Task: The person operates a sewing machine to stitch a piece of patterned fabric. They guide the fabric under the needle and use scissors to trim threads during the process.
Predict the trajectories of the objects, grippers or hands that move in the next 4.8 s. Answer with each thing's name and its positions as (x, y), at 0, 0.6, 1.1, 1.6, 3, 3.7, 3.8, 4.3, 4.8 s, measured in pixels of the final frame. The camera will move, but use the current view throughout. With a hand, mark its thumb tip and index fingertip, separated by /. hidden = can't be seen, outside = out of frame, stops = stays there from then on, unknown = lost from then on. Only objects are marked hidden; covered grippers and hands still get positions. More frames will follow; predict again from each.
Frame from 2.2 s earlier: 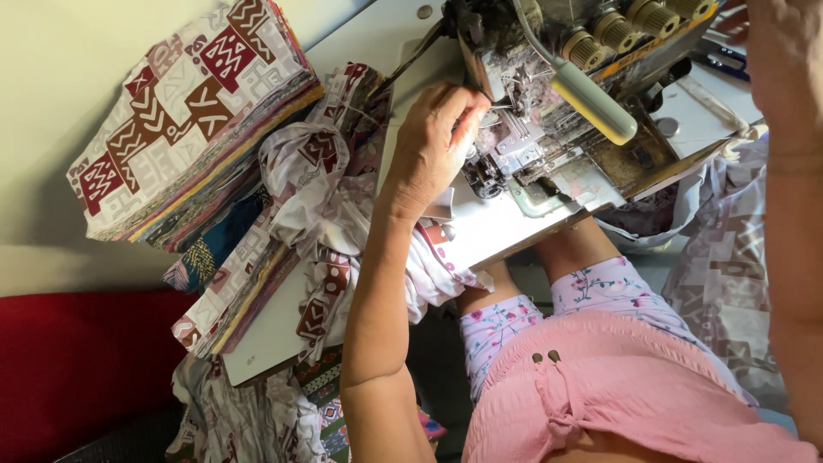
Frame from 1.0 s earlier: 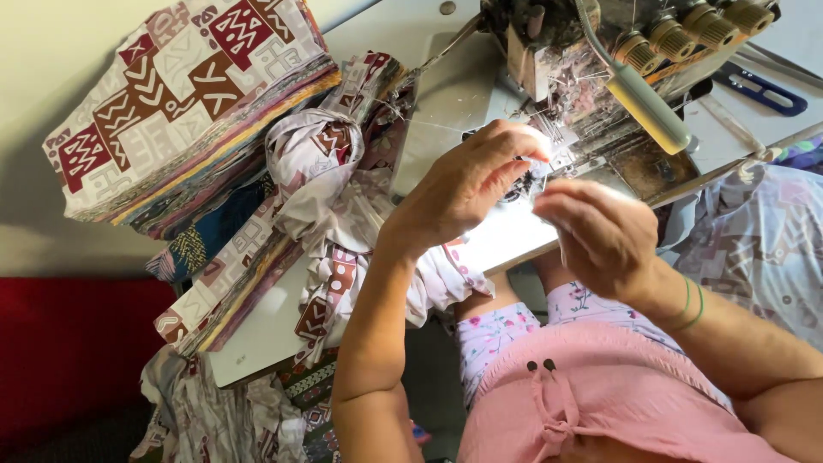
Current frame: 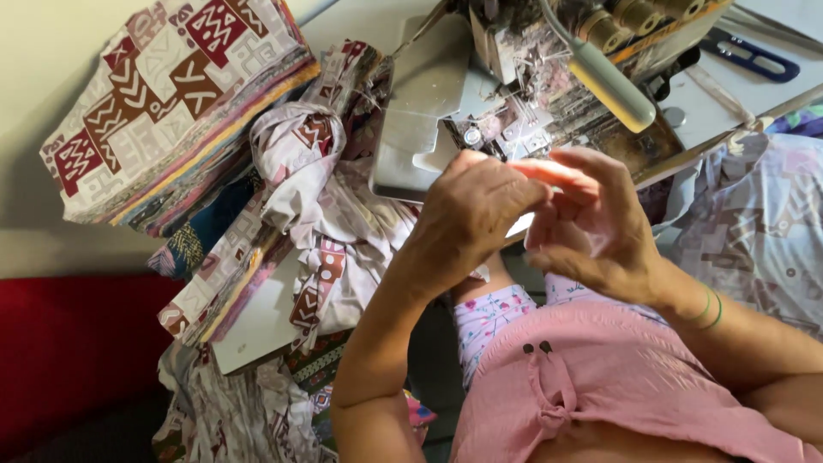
metal tweezers: (778, 28) (778, 28) (778, 28) (778, 28) (778, 28) (765, 26) (793, 37) (775, 25) (795, 115)
blue thread snips: (752, 57) (752, 57) (752, 57) (752, 57) (752, 57) (760, 45) (797, 59) (760, 72) (760, 72)
white sewing thread: (550, 190) (550, 176) (543, 164) (540, 168) (551, 146) (541, 141) (540, 140) (538, 138) (518, 142)
left hand: (540, 204)/(543, 196) (531, 180)/(537, 169) (535, 173)/(536, 168) (532, 159)/(517, 171) (547, 163)/(538, 157) (533, 149)/(537, 148) (529, 148)/(533, 147) (526, 139)/(530, 147) (509, 147)/(520, 142)
right hand: (535, 265)/(557, 160) (555, 194)/(555, 168) (541, 191)/(542, 156) (538, 177)/(548, 164) (685, 108)/(670, 123) (763, 58)/(791, 54) (806, 78)/(816, 78) (761, 37)/(797, 4) (798, 142)/(789, 142)

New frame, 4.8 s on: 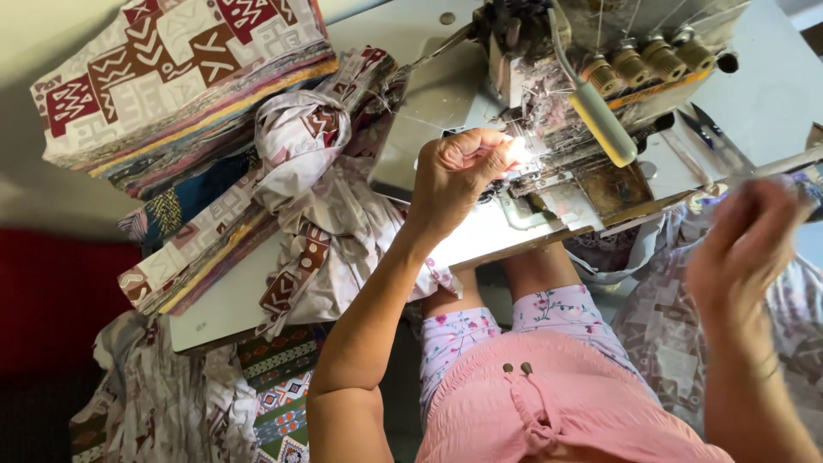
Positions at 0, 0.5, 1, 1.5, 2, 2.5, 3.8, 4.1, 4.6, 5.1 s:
metal tweezers: (746, 171) (551, 192) (557, 189) (558, 162) (558, 165) (560, 163) (558, 148) stops
white sewing thread: (519, 147) (521, 150) (529, 153) (532, 124) (535, 127) (534, 112) stops
left hand: (512, 149)/(520, 149) (514, 151)/(526, 159) (522, 157)/(522, 173) (515, 125)/(526, 126) (516, 126)/(516, 144) (525, 108)/(521, 147) (510, 132)/(524, 114) (511, 124)/(523, 112) (524, 114)/(518, 118) (526, 112)/(513, 129)
right hand: (747, 193)/(740, 193) (562, 216)/(559, 197) (567, 208)/(569, 220) (569, 181)/(582, 219) (567, 187)/(567, 198) (570, 183)/(565, 199) (562, 164)/(560, 183) (560, 164)/(565, 193) (560, 165)/(564, 190) (563, 159)/(573, 193)

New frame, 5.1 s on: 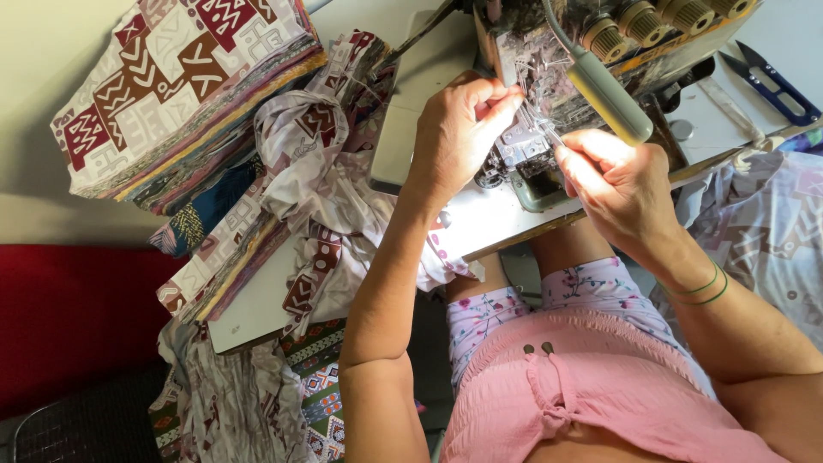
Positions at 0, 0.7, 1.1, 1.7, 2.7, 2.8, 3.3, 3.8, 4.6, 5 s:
white sewing thread: (526, 99) (524, 97) (525, 97) (524, 97) (524, 97) (524, 97) (501, 99) (522, 93) (522, 96) (490, 92)
left hand: (518, 98)/(506, 117) (515, 95)/(502, 113) (515, 96)/(495, 121) (513, 100)/(500, 116) (516, 100)/(505, 115) (515, 98)/(503, 114) (484, 107)/(484, 112) (509, 98)/(501, 111) (511, 98)/(500, 112) (461, 96)/(470, 93)
right hand: (562, 148)/(576, 186) (561, 152)/(569, 182) (560, 151)/(570, 183) (562, 151)/(576, 183) (564, 148)/(572, 175) (564, 148)/(572, 175) (568, 157)/(591, 189) (563, 150)/(562, 165) (565, 150)/(570, 169) (564, 161)/(575, 183)

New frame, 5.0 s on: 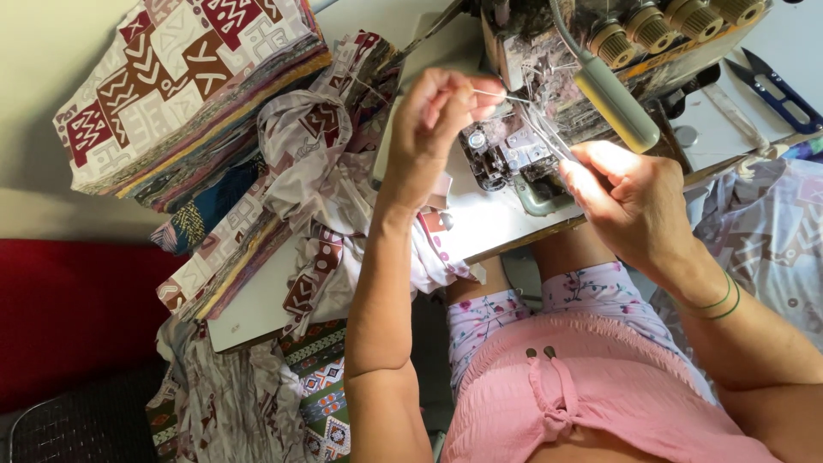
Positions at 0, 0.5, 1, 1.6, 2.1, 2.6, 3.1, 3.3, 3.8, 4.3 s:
metal tweezers: (562, 149) (566, 191) (581, 221) (581, 218) (601, 214) (601, 216) (602, 197) (610, 173) (576, 141) (578, 134)
white sewing thread: (496, 95) (507, 99) (481, 93) (521, 103) (539, 97) (434, 107) (510, 98) (512, 104) (418, 108) (418, 108)
left hand: (468, 99)/(476, 96) (471, 113)/(477, 107) (431, 95)/(426, 97) (501, 128)/(489, 118) (528, 114)/(523, 111) (370, 129)/(384, 109) (488, 116)/(469, 129) (473, 130)/(482, 139) (463, 142)/(470, 156) (454, 141)/(468, 133)
right hand: (570, 166)/(580, 188) (568, 206)/(564, 193) (589, 240)/(581, 223) (581, 232)/(576, 213) (603, 234)/(599, 214) (602, 233)/(597, 208) (609, 217)/(599, 213) (621, 190)/(610, 190) (586, 153)/(582, 155) (587, 144)/(585, 127)

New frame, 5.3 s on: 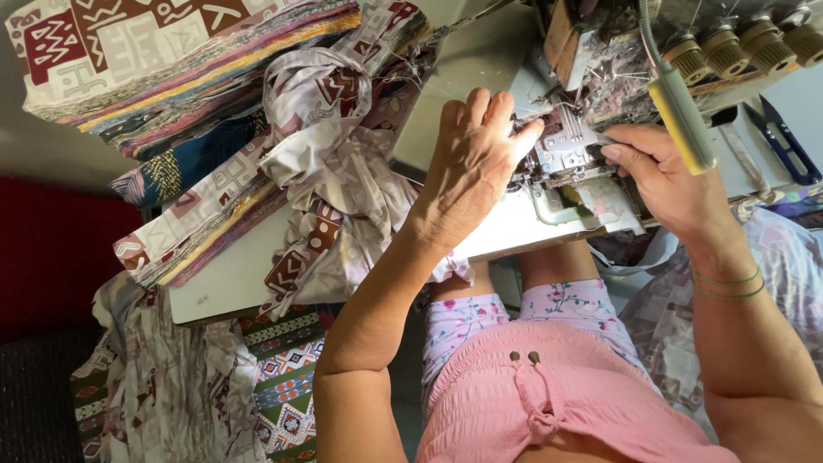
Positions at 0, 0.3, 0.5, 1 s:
metal tweezers: (608, 141) (600, 141) (614, 140) (647, 165)
left hand: (497, 137)/(530, 123) (497, 140)/(534, 122) (507, 133)/(530, 112) (634, 156)/(607, 155)
right hand: (607, 150)/(605, 133) (601, 146)/(596, 135) (623, 145)/(620, 145) (662, 172)/(657, 166)

